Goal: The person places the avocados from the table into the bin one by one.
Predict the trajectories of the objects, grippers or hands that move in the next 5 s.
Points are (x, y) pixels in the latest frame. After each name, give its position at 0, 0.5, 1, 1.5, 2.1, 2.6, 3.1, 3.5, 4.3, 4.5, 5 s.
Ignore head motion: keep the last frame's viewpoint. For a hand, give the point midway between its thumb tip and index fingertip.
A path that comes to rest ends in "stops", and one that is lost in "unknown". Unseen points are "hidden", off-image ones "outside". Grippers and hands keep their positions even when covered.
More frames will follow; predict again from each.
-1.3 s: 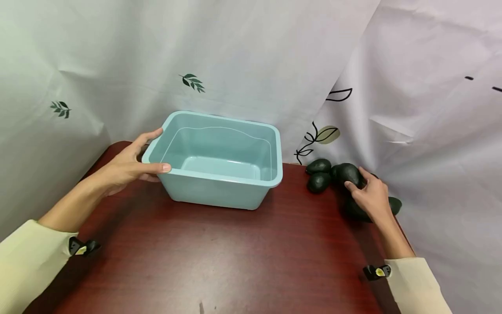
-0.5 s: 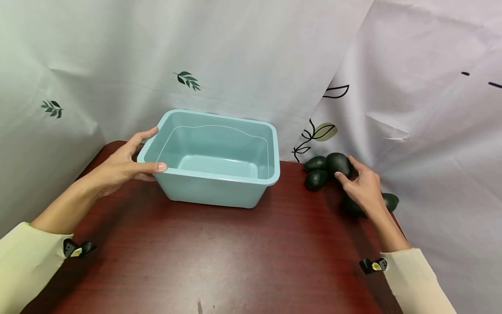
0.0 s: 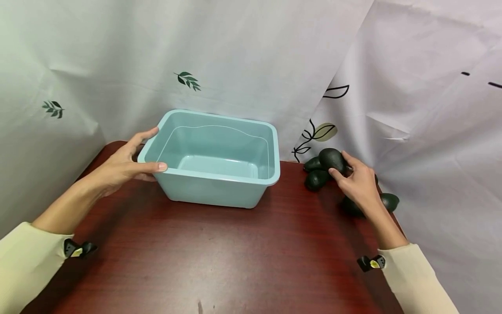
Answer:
dark green avocado: (333, 160) (326, 158) (321, 153) (316, 149) (308, 146) (305, 140) (300, 137) (293, 135) (281, 136) (279, 136) (268, 141)
right hand: (336, 158) (328, 156) (322, 151) (316, 147) (309, 144) (305, 138) (298, 135) (292, 134) (279, 134) (276, 134) (265, 138)

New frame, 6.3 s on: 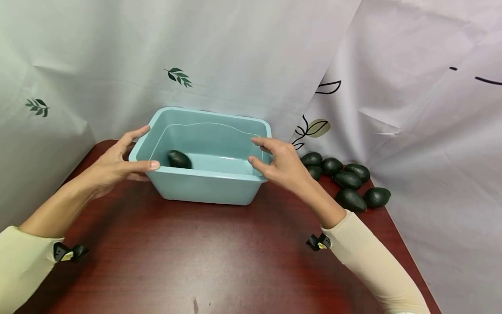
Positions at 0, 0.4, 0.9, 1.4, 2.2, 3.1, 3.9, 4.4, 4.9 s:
right hand: (246, 149) (252, 148) (262, 147) (270, 148) (281, 154) (299, 159) (307, 166) (310, 170) (312, 175)

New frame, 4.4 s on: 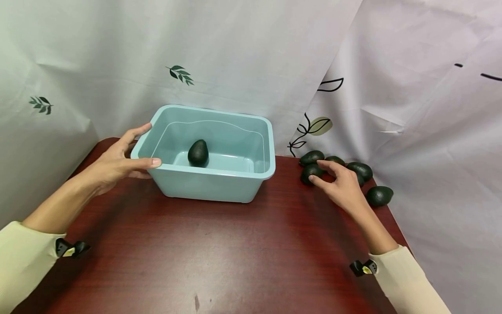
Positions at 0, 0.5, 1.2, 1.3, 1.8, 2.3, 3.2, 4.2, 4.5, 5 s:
dark green avocado: (352, 199) (352, 199) (352, 199) (352, 199) (352, 199) (352, 199) (347, 196) (342, 193) stops
right hand: (312, 169) (314, 174) (323, 176) (324, 176) (330, 181) (337, 183) (347, 190) stops

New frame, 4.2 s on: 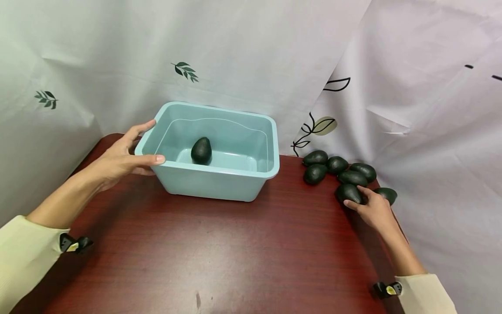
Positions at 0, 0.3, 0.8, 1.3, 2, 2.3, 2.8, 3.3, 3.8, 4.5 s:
dark green avocado: (349, 194) (347, 194) (346, 193) (345, 191) (344, 186) (343, 181) (342, 179) (339, 176) (336, 172) (334, 169)
right hand: (351, 193) (350, 193) (350, 192) (349, 190) (348, 185) (347, 181) (346, 178) (342, 176) (339, 172) (336, 169)

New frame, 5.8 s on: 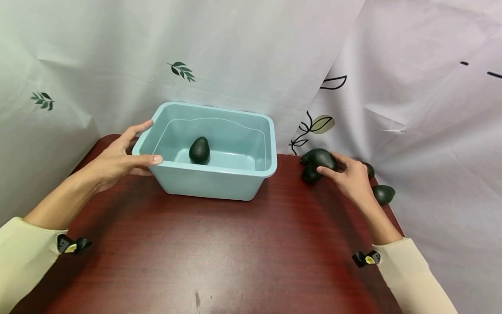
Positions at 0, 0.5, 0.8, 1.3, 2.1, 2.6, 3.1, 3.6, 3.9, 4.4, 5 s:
dark green avocado: (321, 160) (316, 159) (313, 158) (310, 156) (306, 147) (303, 144) (295, 139) (293, 134) (292, 130) (285, 127) (274, 127)
right hand: (323, 160) (318, 158) (315, 157) (311, 154) (307, 146) (303, 142) (296, 138) (294, 133) (293, 129) (287, 126) (274, 126)

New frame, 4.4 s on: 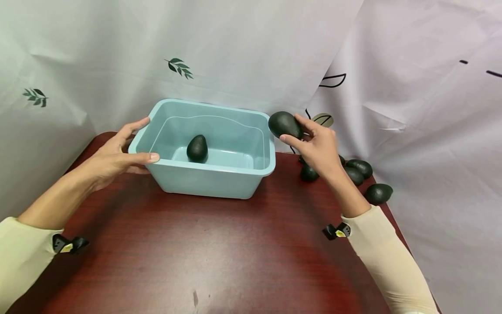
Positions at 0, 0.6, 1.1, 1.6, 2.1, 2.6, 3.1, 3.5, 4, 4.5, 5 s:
dark green avocado: (285, 126) (273, 125) (262, 127) (251, 135) (242, 151) (226, 166) (226, 166) (226, 166) (226, 166) (226, 166) hidden
right hand: (286, 125) (273, 124) (260, 126) (249, 133) (242, 139) (248, 138) (263, 135) (275, 140) (285, 144) (292, 150) (301, 154)

